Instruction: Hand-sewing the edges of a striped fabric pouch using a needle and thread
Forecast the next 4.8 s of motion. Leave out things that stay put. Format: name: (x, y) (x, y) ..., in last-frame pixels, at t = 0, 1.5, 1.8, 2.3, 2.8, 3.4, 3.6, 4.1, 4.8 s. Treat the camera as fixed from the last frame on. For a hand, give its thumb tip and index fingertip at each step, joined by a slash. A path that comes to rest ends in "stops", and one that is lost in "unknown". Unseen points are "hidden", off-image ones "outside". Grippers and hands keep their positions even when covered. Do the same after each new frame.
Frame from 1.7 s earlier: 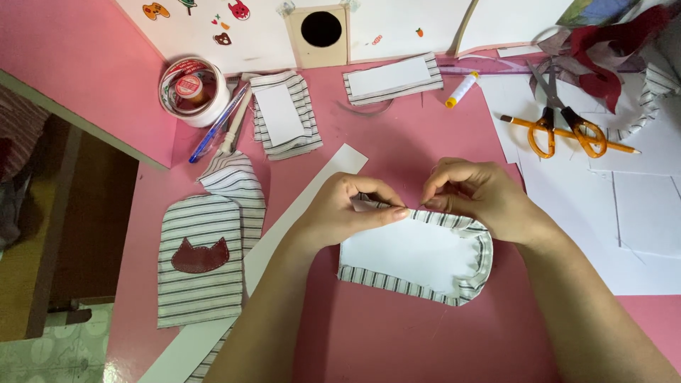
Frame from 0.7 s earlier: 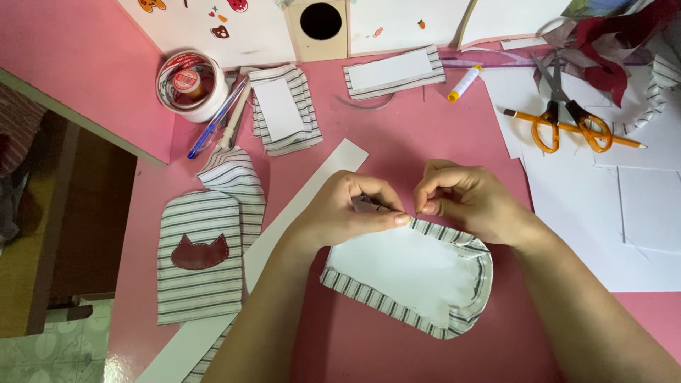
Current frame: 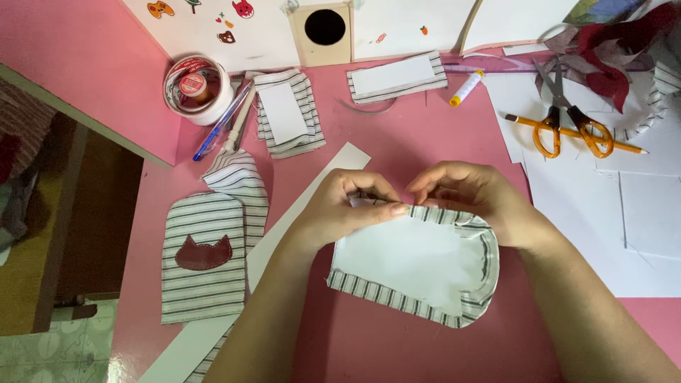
striped fabric pouch panel with white backing: (415, 262) (408, 225) (404, 235) (403, 231) (406, 228) (409, 227) (414, 231) (404, 212) (373, 154)
sewing needle with white thread: (413, 204) hidden hidden (411, 196) (412, 195) (414, 194) (419, 196) (401, 181) (413, 194)
left hand: (399, 215)/(399, 209) (394, 189)/(391, 182) (398, 196)/(397, 193) (403, 198)/(401, 189) (400, 195)/(400, 187) (407, 196)/(406, 189) (412, 200)/(414, 194) (394, 182)/(393, 172) (319, 141)/(324, 140)

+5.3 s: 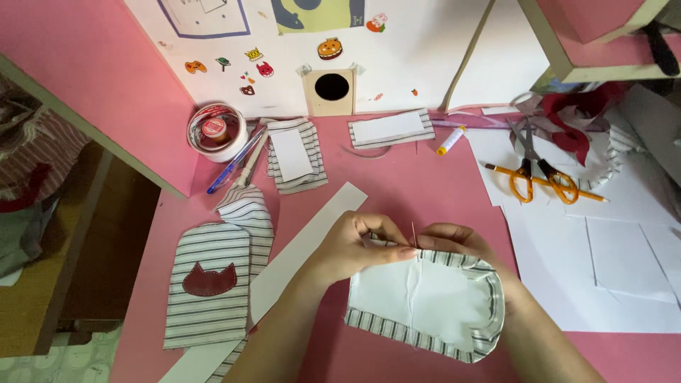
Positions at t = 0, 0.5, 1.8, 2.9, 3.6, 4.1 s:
striped fabric pouch panel with white backing: (425, 301) (423, 306) (419, 297) (406, 273) (407, 267) (412, 274)
sewing needle with white thread: (414, 235) (501, 209) (457, 213) (415, 238) (416, 234) hidden
left hand: (411, 256)/(408, 245) (415, 266)/(413, 257) (405, 258)/(403, 248) (410, 242)/(400, 208) (411, 242)/(405, 233) (408, 244)/(406, 237)
right hand: (422, 245)/(416, 242) (515, 196)/(518, 199) (457, 203)/(451, 216) (416, 244)/(417, 237) (416, 241)/(417, 237) (465, 215)/(437, 197)

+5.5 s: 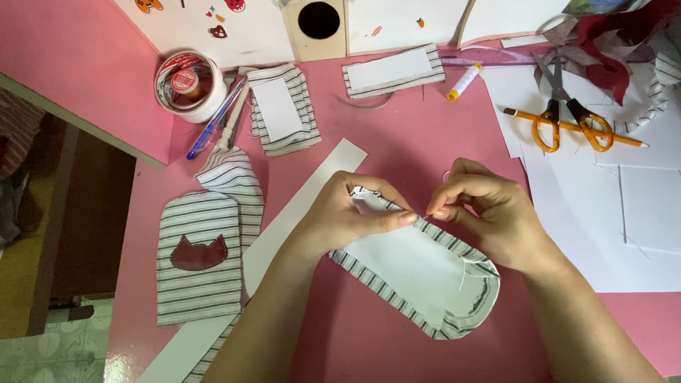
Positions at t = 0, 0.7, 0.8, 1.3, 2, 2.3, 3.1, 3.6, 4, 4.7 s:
striped fabric pouch panel with white backing: (415, 266) (415, 252) (417, 255) (407, 236) (406, 224) (405, 229) (404, 219) (407, 213) (408, 215) (417, 219)
sewing needle with white thread: (428, 217) (418, 202) (416, 203) (410, 196) (440, 179) (452, 173) (477, 163) (413, 191) (415, 187) (419, 191)
left hand: (414, 219)/(410, 213) (410, 214)/(405, 203) (413, 215)/(408, 205) (409, 197)/(402, 193) (400, 183)/(399, 185) (405, 189)/(401, 192) (395, 180)/(394, 181) (399, 185)/(395, 176) (401, 189)/(398, 180) (403, 193)/(410, 189)
right hand: (429, 208)/(431, 212) (426, 216)/(419, 192) (427, 210)/(419, 186) (418, 199)/(419, 190) (479, 171)/(493, 166) (458, 177)/(452, 174) (493, 161)/(496, 136) (427, 207)/(420, 202) stops

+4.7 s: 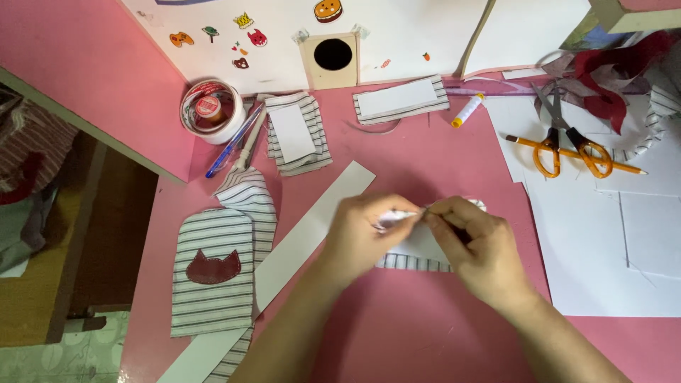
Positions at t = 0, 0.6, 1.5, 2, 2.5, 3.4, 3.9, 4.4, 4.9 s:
striped fabric pouch panel with white backing: (424, 238) (402, 214) (394, 199) (414, 207) (437, 280) (431, 285) (430, 286) (430, 285) (424, 277)
sewing needle with white thread: (426, 212) (397, 184) (379, 171) (404, 208) (428, 243) hidden hidden (457, 196) hidden
left hand: (411, 213)/(417, 210) (387, 190)/(384, 183) (373, 176)/(366, 176) (373, 186)/(366, 180) (422, 247)/(421, 231) (421, 247)/(414, 236) (419, 247)/(417, 234) (418, 245)/(416, 232) (419, 241)/(412, 234)
right hand: (434, 224)/(426, 221) (440, 213)/(444, 193) (449, 232)/(453, 219) (531, 186)/(530, 175) (433, 236)/(427, 232) (472, 194)/(473, 201) (450, 198)/(451, 187) (455, 193)/(455, 209) (487, 184)/(472, 176)

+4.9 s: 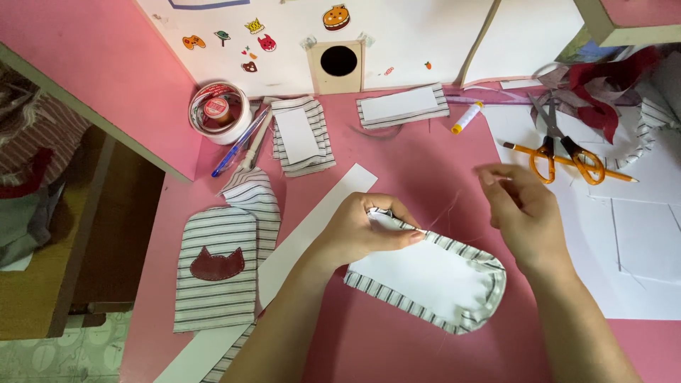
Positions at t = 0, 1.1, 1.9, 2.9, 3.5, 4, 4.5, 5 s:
striped fabric pouch panel with white backing: (426, 273) (421, 265) (424, 274) (419, 267) (413, 245) (417, 254) (410, 236) (415, 251)
sewing needle with white thread: hidden hidden (434, 232) (424, 223) (430, 220) (435, 218) (434, 215) (434, 212)
left hand: (421, 239)/(414, 232) (420, 233)/(415, 224) (422, 243)/(421, 230) (416, 232)/(412, 225) (412, 216)/(405, 216) (416, 226)/(410, 223) (402, 199)/(394, 203) (419, 215)/(410, 216)
right hand: (486, 186)/(472, 179) (468, 209)/(445, 181) (437, 231)/(435, 229) (430, 232)/(426, 228) (457, 193)/(455, 188) (439, 214)/(441, 214) (586, 176)/(588, 182) (446, 209)/(443, 208)

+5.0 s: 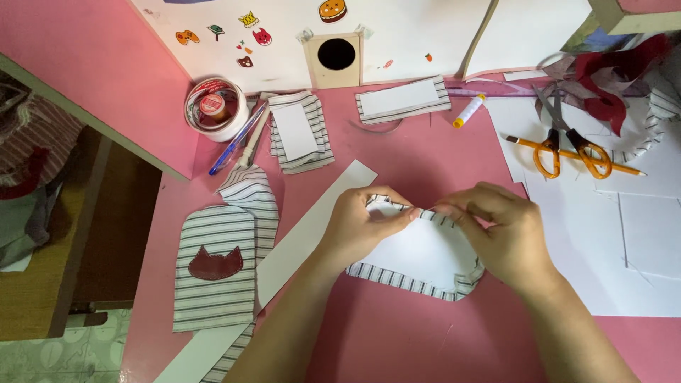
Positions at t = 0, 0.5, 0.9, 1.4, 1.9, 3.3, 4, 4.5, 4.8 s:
striped fabric pouch panel with white backing: (415, 250) (401, 219) (413, 217) (424, 228) (424, 227) (439, 262) (441, 278) stops
sewing needle with white thread: (434, 210) (513, 181) (449, 206) (427, 204) (427, 203) (425, 225) (519, 171) (493, 179) (477, 183)
left hand: (419, 212)/(410, 214) (389, 186)/(384, 190) (399, 189)/(397, 187) (414, 201)/(408, 193) (415, 203)/(411, 195) (417, 224)/(414, 220) (426, 241)/(424, 234) (423, 233)/(421, 230) (422, 232)/(417, 227)
right hand: (447, 207)/(443, 205) (525, 180)/(522, 187) (469, 201)/(475, 175) (436, 220)/(431, 224) (439, 218)/(431, 223) (454, 212)/(442, 219) (537, 171)/(529, 160) (443, 224)/(446, 247) (483, 190)/(477, 192)

